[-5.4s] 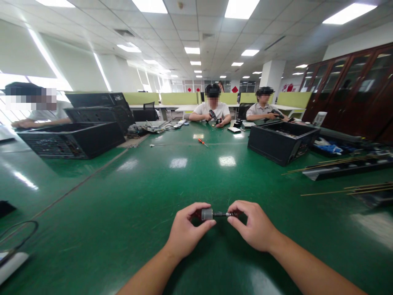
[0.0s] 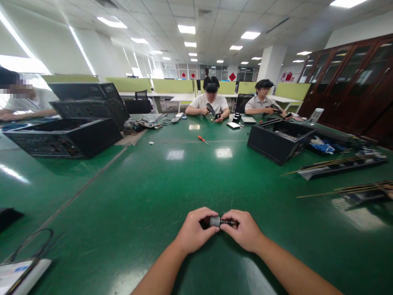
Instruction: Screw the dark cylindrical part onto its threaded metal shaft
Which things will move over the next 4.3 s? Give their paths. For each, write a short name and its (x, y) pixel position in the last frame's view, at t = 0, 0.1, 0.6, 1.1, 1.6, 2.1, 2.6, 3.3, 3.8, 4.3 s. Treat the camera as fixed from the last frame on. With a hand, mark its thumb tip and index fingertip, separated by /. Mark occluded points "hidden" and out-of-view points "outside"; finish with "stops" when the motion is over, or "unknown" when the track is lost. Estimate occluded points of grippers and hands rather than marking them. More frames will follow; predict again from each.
small dark metal ring: (220, 221) (221, 223) (221, 222) (222, 221) (224, 220) (226, 218) (227, 217) (231, 215) (233, 215) (236, 215)
left hand: (218, 230)/(220, 219) (218, 230)/(220, 219) (218, 229)/(219, 218) (216, 227)/(218, 217) (216, 226)/(217, 215) (216, 225)/(216, 214) (215, 225)/(216, 214) stops
right hand: (222, 226)/(222, 225) (222, 226)/(222, 225) (222, 225)/(222, 225) (224, 224)/(223, 223) (225, 223)/(225, 222) (227, 222)/(226, 221) (228, 220)/(228, 220) (231, 218)/(230, 218) stops

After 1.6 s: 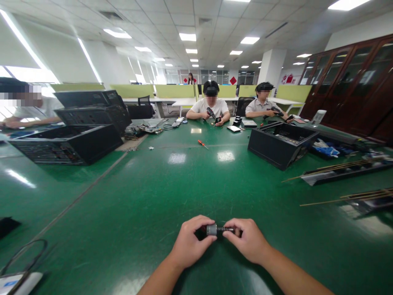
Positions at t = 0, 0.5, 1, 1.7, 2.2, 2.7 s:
small dark metal ring: (223, 229) (225, 228) (226, 227) (230, 224) (233, 225) (235, 224)
right hand: (225, 233)/(224, 232) (227, 232)/(226, 231) (227, 231)/(227, 230) (230, 228)/(230, 228) stops

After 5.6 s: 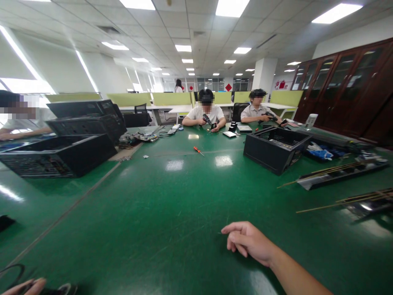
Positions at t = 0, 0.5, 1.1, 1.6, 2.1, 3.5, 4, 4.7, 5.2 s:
dark and silver cylindrical part with shaft: (64, 290) (115, 264) (151, 246) (205, 251) stops
small dark metal ring: (65, 288) (117, 263) (154, 245) (212, 250) (214, 249) (214, 250) (215, 248) (217, 247) (218, 247)
right hand: (228, 237)/(221, 234) (228, 238)/(221, 236) (225, 247)/(220, 232) (226, 258)/(219, 238) (221, 256)/(213, 250) (220, 255)/(216, 252) (220, 254)/(217, 251) (220, 252)/(219, 249) (221, 252)/(219, 249)

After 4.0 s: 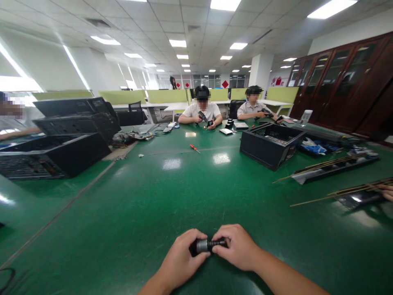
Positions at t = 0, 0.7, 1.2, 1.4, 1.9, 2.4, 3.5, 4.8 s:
small dark metal ring: (211, 244) (213, 243) (214, 243) (215, 242) (216, 240) (217, 240) (221, 238) (225, 237)
right hand: (216, 250)/(213, 247) (216, 248)/(215, 246) (217, 248)/(215, 245) (217, 247)/(215, 245) (218, 245)/(216, 243) (219, 244)/(218, 242) (222, 243)/(221, 241) (225, 241)/(224, 239)

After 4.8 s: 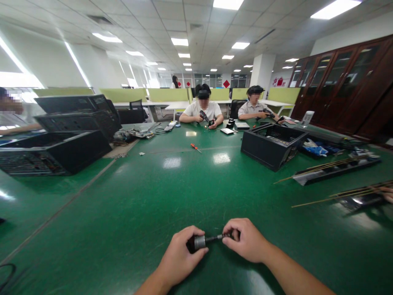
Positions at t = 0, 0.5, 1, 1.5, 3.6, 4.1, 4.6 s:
dark and silver cylindrical part with shaft: (200, 242) (190, 232) (145, 243) (72, 260) hidden hidden (122, 229)
small dark metal ring: (225, 236) (229, 233) (224, 237) (218, 237) hidden hidden (125, 227)
left hand: (203, 250)/(204, 239) (197, 234)/(197, 219) unknown
right hand: (225, 241)/(224, 239) (228, 238)/(228, 236) (224, 241)/(224, 239) (215, 242)/(214, 243) outside unknown

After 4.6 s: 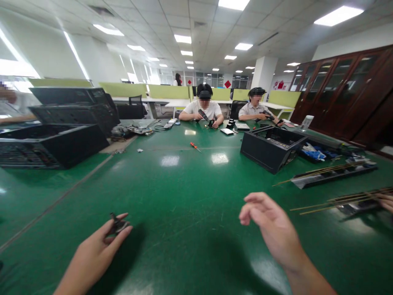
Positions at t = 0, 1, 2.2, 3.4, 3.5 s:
dark and silver cylindrical part with shaft: (118, 227) (209, 231) (208, 229) stops
small dark metal ring: (121, 225) (214, 233) (214, 231) (217, 228) (217, 228)
left hand: (132, 226)/(129, 218) (211, 238)/(214, 229) (211, 238)/(213, 227) (209, 233)/(212, 223) (209, 233)/(212, 223)
right hand: (254, 209)/(247, 202) (219, 239)/(214, 235) (217, 234)/(214, 233) (218, 232)/(216, 230) (218, 231)/(216, 230)

